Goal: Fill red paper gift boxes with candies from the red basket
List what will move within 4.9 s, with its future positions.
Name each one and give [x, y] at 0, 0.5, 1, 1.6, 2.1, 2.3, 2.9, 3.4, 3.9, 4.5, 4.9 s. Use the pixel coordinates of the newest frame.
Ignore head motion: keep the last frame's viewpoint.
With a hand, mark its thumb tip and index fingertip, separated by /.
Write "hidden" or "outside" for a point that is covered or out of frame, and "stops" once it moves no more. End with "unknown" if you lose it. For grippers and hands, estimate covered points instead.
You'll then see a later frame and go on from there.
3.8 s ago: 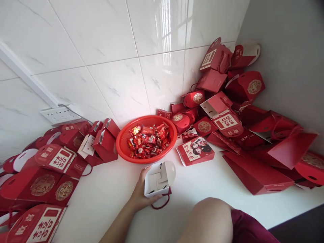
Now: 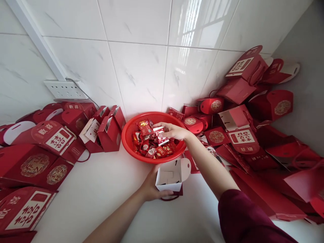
red gift box with cord handle: [170, 177] [166, 183] [165, 182] [166, 181] [166, 182] [166, 182] [166, 181] [165, 181] [166, 181] [167, 181] [170, 187]
red and white wrapped candy: [161, 136] [171, 145] [164, 184] [166, 184] [166, 185] [166, 185] [167, 183] [166, 183] [166, 184] hidden hidden
small red wrapped candy: hidden hidden hidden [151, 147] [154, 146] [160, 157] [165, 188] [164, 188] [164, 189] hidden hidden
red wrapped candy: hidden hidden hidden hidden hidden hidden hidden hidden [144, 146] [167, 180] [167, 179]
left hand: [172, 195]/[167, 164] [168, 202]/[162, 166] [167, 200]/[160, 165] [168, 200]/[162, 165] [168, 200]/[161, 165] [168, 201]/[163, 167] [168, 199]/[161, 165] [167, 199]/[162, 165] [168, 201]/[162, 165] [169, 199]/[162, 164] [160, 206]/[157, 164]
right hand: [159, 137]/[153, 127] [167, 139]/[165, 133] [174, 145]/[167, 142] [154, 153]/[147, 152] [156, 152]/[158, 154] [165, 167]/[166, 167] [163, 148]/[160, 154] [149, 152]/[145, 150] [149, 150]/[144, 150] [175, 158]/[169, 150] [187, 203]/[180, 165]

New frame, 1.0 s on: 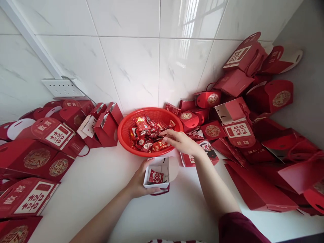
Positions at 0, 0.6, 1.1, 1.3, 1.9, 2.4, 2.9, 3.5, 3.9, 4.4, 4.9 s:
red gift box with cord handle: [157, 175] [157, 173] [157, 175] [157, 174] [157, 174] [156, 174] [155, 174] [157, 175] [159, 180] [154, 186] [153, 193]
small red wrapped candy: hidden [145, 142] [145, 141] [150, 150] [157, 180] [156, 180] [156, 181] hidden hidden hidden hidden
red wrapped candy: hidden hidden hidden hidden hidden hidden [139, 142] [158, 173] [158, 172] [151, 183] hidden
left hand: [158, 191]/[153, 159] [160, 191]/[155, 159] [159, 191]/[154, 159] [159, 192]/[155, 160] [159, 191]/[154, 159] [159, 191]/[154, 159] [159, 192]/[154, 159] [160, 190]/[155, 158] [151, 196]/[150, 158] [143, 181]/[150, 168] [142, 214]/[158, 177]
right hand: [164, 139]/[159, 136] [149, 147]/[142, 147] [146, 147]/[149, 149] [153, 160]/[156, 160] [155, 143]/[152, 149] [144, 147]/[140, 146] [144, 145]/[139, 145] [165, 151]/[160, 145] [175, 193]/[171, 159] [171, 201]/[164, 162] [166, 182]/[162, 164]

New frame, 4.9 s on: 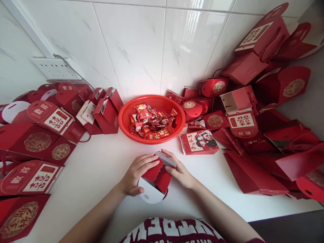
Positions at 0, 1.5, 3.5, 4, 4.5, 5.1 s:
red gift box with cord handle: [155, 177] [141, 176] [18, 181] stops
red gift box with couple picture: [199, 142] [199, 142] [199, 142] [199, 142] [199, 142] [197, 160]
left hand: [143, 194]/[158, 162] [145, 181]/[138, 156] unknown
right hand: [166, 167]/[162, 151] [150, 209]/[139, 196] [169, 173]/[162, 169] [269, 171]/[275, 162] [210, 153]/[207, 149] [188, 141]/[190, 149]

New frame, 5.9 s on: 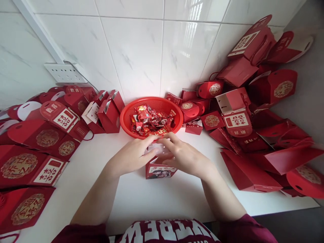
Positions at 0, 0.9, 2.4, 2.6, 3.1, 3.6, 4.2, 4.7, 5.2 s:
red gift box with couple picture: [161, 166] [159, 160] [161, 174] [155, 160] [153, 152] [154, 152] [155, 152] [155, 152] [159, 153]
red wrapped candy: hidden hidden hidden hidden hidden hidden [161, 123] [160, 129] hidden
left hand: [156, 149]/[162, 140] [157, 146]/[157, 152] [150, 165]/[156, 168] [143, 155]/[158, 154] [146, 151]/[157, 141] [149, 153]/[160, 140] [150, 153]/[160, 139] [153, 153]/[161, 139] [152, 146]/[166, 142]
right hand: [165, 159]/[155, 147] [163, 145]/[162, 149] [171, 144]/[169, 143] [169, 124]/[167, 122] [160, 120]/[157, 114] [161, 116]/[156, 116] [160, 125]/[159, 126] [165, 133]/[160, 130] [177, 116]/[174, 117]

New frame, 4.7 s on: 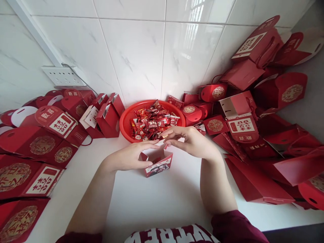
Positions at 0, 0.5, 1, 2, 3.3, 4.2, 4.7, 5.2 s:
red gift box with couple picture: [157, 162] [161, 162] [162, 162] [162, 161] [162, 161] [164, 174] [160, 161] [160, 161]
orange-red wrapped candy: hidden hidden hidden hidden [166, 119] [160, 170] hidden hidden
left hand: [155, 163]/[163, 147] [153, 155]/[169, 151] [159, 154]/[170, 152] [160, 153]/[170, 151] [160, 154]/[170, 151] [163, 186]/[177, 164] [139, 136]/[139, 129] [144, 122]/[142, 122]
right hand: [168, 142]/[162, 139] [180, 121]/[176, 121] [162, 134]/[164, 132] [161, 115]/[159, 124] [168, 113]/[164, 126] [172, 159]/[165, 162] [182, 156]/[175, 151] [190, 142]/[186, 137]

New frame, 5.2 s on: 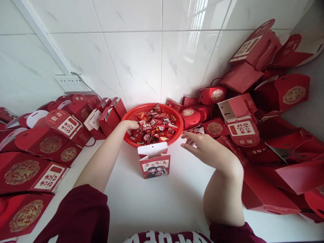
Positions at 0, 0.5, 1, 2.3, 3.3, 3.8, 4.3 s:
red gift box with couple picture: [154, 163] [154, 163] [154, 163] [157, 170] [157, 171] [149, 168] [150, 170]
dark red wrapped candy: hidden [140, 123] [138, 123] [149, 169] hidden hidden hidden
flat red and white snack packet: [196, 132] [194, 134] [194, 133] [175, 143] hidden hidden hidden
left hand: [143, 125]/[141, 125] [144, 121]/[142, 113] [141, 117]/[139, 114] [152, 180]/[157, 162] [154, 168]/[161, 145] unknown
right hand: [183, 144]/[180, 140] [190, 137]/[188, 135] [187, 139]/[184, 135] [163, 148]/[162, 142] [164, 155]/[158, 141] [165, 156]/[161, 157] [156, 156]/[154, 157]

